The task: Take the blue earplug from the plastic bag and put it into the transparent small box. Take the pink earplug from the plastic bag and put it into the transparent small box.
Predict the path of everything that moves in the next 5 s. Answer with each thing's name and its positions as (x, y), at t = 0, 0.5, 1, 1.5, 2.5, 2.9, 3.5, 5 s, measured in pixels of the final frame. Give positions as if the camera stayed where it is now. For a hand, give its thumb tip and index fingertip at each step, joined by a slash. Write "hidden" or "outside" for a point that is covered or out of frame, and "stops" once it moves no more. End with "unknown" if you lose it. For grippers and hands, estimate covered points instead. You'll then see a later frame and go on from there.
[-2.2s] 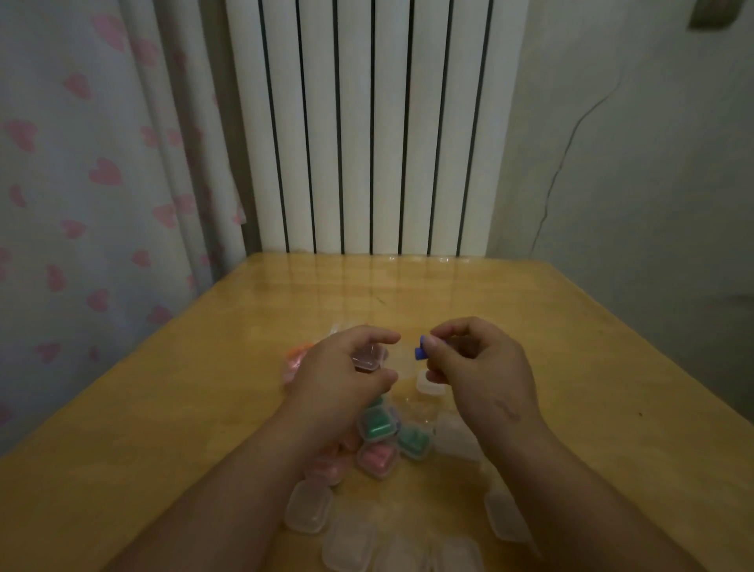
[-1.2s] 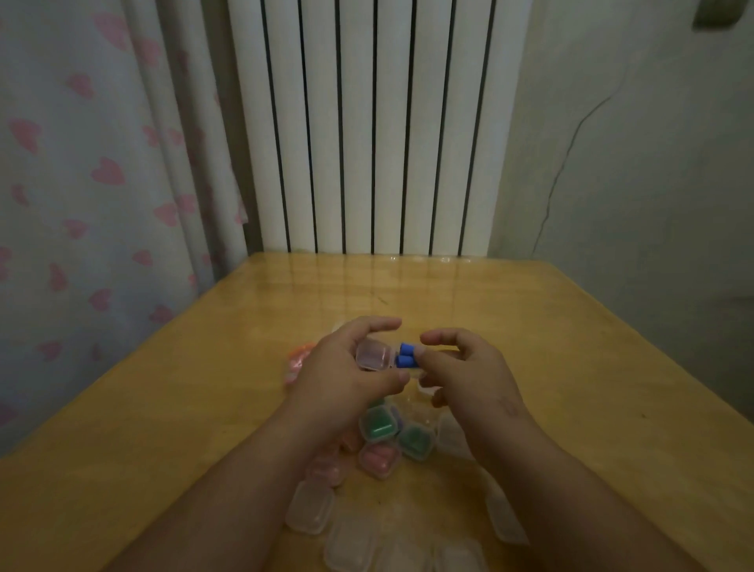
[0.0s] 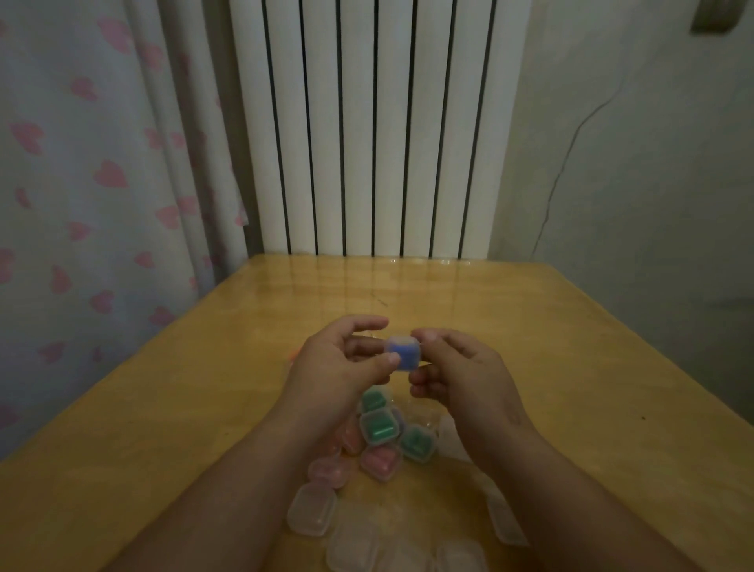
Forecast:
pair of blue earplugs: (404, 355) (423, 400) (418, 411) stops
small transparent box: (403, 353) (424, 397) (418, 411) stops
plastic bag of earplugs: (295, 359) (295, 359) (339, 355) (322, 359) (319, 362) (316, 362) (316, 363) (286, 358)
left hand: (395, 356)/(389, 320) (322, 349)/(347, 319) (311, 359)/(324, 317) (290, 352)/(295, 329) (298, 355)/(300, 332) (291, 358)/(301, 334) (294, 357)/(305, 336) (390, 346)/(394, 333)
right hand: (420, 335)/(408, 335) (413, 380)/(420, 379) (416, 368)/(400, 362) (390, 353)/(359, 340) (348, 362)/(351, 360) (343, 360)/(341, 362) (338, 375)/(340, 368) (394, 355)/(406, 366)

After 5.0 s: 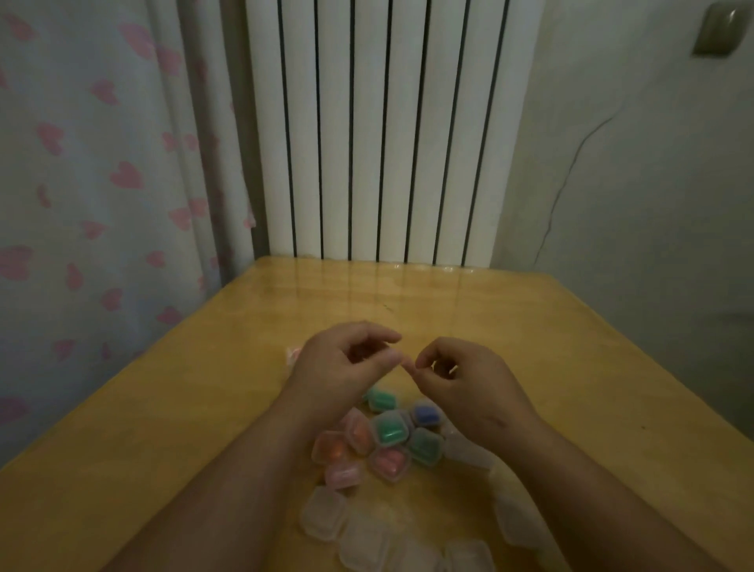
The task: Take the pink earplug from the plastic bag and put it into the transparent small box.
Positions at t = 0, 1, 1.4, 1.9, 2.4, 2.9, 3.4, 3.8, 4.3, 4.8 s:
pair of pale pink earplugs: (408, 366) (411, 366) (417, 368) (448, 372) (446, 373) (435, 376) hidden hidden hidden hidden
small transparent box: (516, 522) (516, 522) (516, 522) (516, 522) (515, 515) (413, 375) (404, 368) (402, 366) (406, 361) (405, 370)
left hand: (401, 351)/(406, 339) (403, 365)/(404, 361) (414, 375)/(408, 369) (493, 455)/(488, 445) (524, 530)/(507, 488) (422, 399)/(431, 369) (403, 392)/(425, 340) (406, 374)/(420, 350) (413, 375)/(412, 359) (422, 380)/(416, 350)
right hand: (405, 360)/(416, 371) (414, 357)/(417, 358) (417, 365)/(422, 360) (447, 371)/(453, 362) (448, 369)/(453, 365) (433, 373)/(434, 369) (417, 381)/(410, 386) (418, 372)/(415, 364) (416, 376)/(409, 386) (419, 377)/(408, 389)

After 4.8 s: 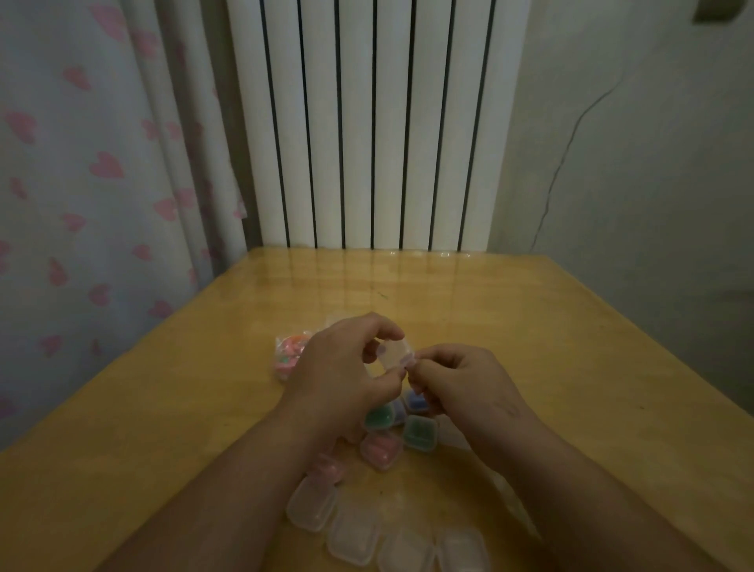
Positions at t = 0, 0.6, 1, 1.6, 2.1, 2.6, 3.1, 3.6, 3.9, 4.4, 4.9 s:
plastic bag of earplugs: (291, 351) (291, 351) (291, 351) (291, 351) (291, 351) (291, 351) (291, 351) (291, 351) (291, 351) (291, 351) (340, 339)
pair of pale pink earplugs: hidden (416, 378) (414, 383) hidden hidden (421, 340) (401, 354) (406, 356) (408, 351) (411, 355) (413, 398)
small transparent box: (395, 355) (385, 343) (395, 346) (402, 357) (383, 358) (374, 350) (383, 350) (388, 352) (399, 348) (411, 355) (413, 398)
left hand: (411, 365)/(406, 334) (395, 346)/(403, 327) (406, 361)/(401, 334) (413, 364)/(408, 344) (369, 350)/(406, 329) (399, 366)/(403, 331) (406, 373)/(405, 333) (404, 378)/(409, 324) (384, 326)/(397, 325) (397, 342)/(405, 314) (311, 341)/(329, 307)
right hand: (410, 362)/(398, 374) (411, 356)/(400, 364) (404, 363)/(393, 376) (411, 379)/(404, 381) (417, 369)/(408, 375) (430, 333)/(426, 323) (404, 344)/(411, 345) (407, 346)/(424, 331) (409, 344)/(421, 335) (416, 338)/(409, 345) (409, 359)/(423, 365)

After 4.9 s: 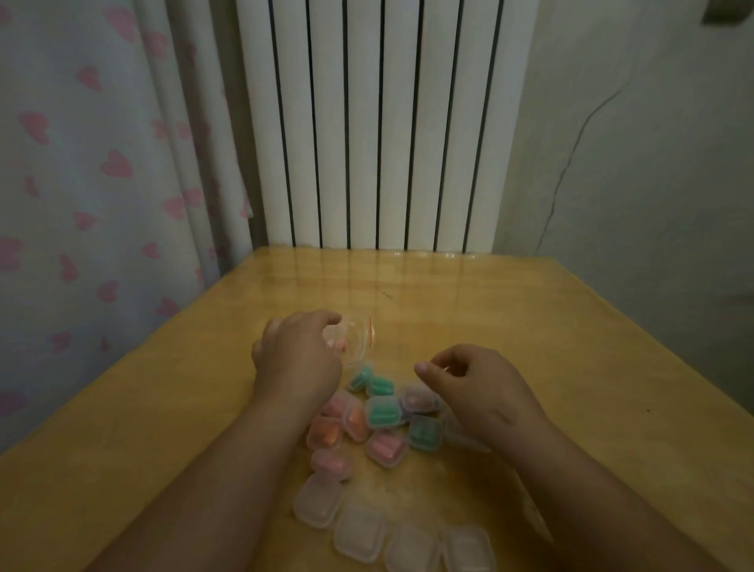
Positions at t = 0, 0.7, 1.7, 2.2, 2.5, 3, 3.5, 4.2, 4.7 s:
plastic bag of earplugs: (346, 339) (393, 336) (399, 339) (400, 342) (403, 352) (401, 342) (341, 326) (294, 348) (294, 348)
pair of bright pink earplugs: hidden hidden hidden hidden hidden hidden (433, 327) (411, 344) (410, 345)
left hand: (317, 340)/(336, 306) (375, 332)/(386, 323) (372, 355)/(395, 320) (374, 352)/(385, 318) (374, 360)/(384, 320) (382, 357)/(372, 309) (316, 337)/(298, 307) (403, 340)/(423, 320) (392, 344)/(399, 328)
right hand: (415, 359)/(428, 365) (388, 378)/(384, 337) (427, 337)/(421, 321) (423, 328)/(414, 332) (413, 352)/(406, 348) (418, 330)/(422, 340) (433, 323)/(434, 336) (413, 339)/(408, 354) (425, 345)/(429, 342)

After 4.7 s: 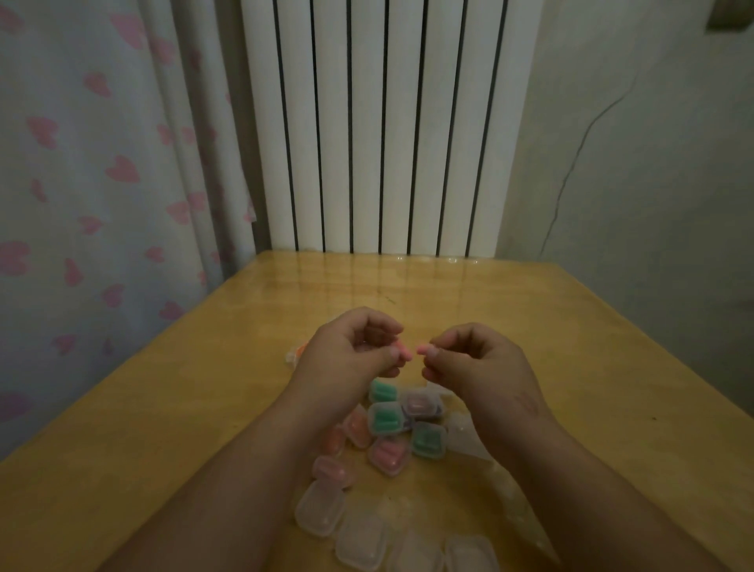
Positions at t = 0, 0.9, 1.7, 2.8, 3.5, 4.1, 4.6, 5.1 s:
pair of bright pink earplugs: (413, 351) (413, 352) (464, 344) (451, 347) (419, 372) (431, 351) (435, 354) (416, 383)
small transparent box: (437, 387) (437, 387) (437, 387) (403, 335) (397, 352) (407, 354) (393, 346) (399, 347)
left hand: (395, 350)/(402, 334) (405, 362)/(404, 352) (448, 378)/(455, 357) (402, 333)/(393, 325) (401, 364)/(406, 348) (412, 369)/(413, 342) (402, 350)/(415, 328) (404, 367)/(400, 339)
right hand: (428, 351)/(432, 348) (416, 346)/(419, 342) (465, 331)/(468, 326) (455, 335)/(452, 324) (414, 350)/(407, 360) (419, 356)/(419, 340) (428, 352)/(426, 350) (409, 364)/(401, 372)

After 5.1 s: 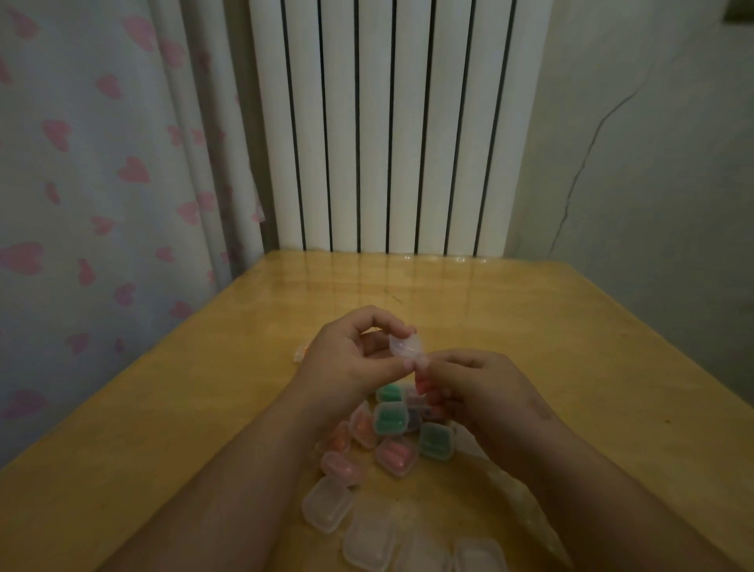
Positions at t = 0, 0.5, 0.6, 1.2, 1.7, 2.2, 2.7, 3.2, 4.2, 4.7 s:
pair of bright pink earplugs: (424, 383) hidden hidden hidden (425, 384) (429, 381) (434, 374) (434, 359) (423, 347) (428, 354)
small transparent box: (406, 347) (410, 349) (408, 352) (416, 360) (408, 349) (411, 353) (399, 358) (393, 350) (399, 347) (411, 356)
left hand: (411, 367)/(408, 339) (417, 359)/(416, 327) (417, 360)/(417, 318) (426, 372)/(431, 333) (422, 364)/(407, 340) (418, 365)/(408, 353) (387, 338)/(423, 326) (405, 362)/(420, 342) (422, 366)/(419, 331) (416, 338)/(401, 311)
right hand: (416, 365)/(409, 372) (419, 364)/(414, 363) (419, 363)/(412, 361) (426, 370)/(420, 380) (421, 366)/(409, 376) (424, 368)/(417, 382) (429, 363)/(421, 361) (436, 349)/(431, 340) (428, 334)/(423, 334) (437, 338)/(434, 335)

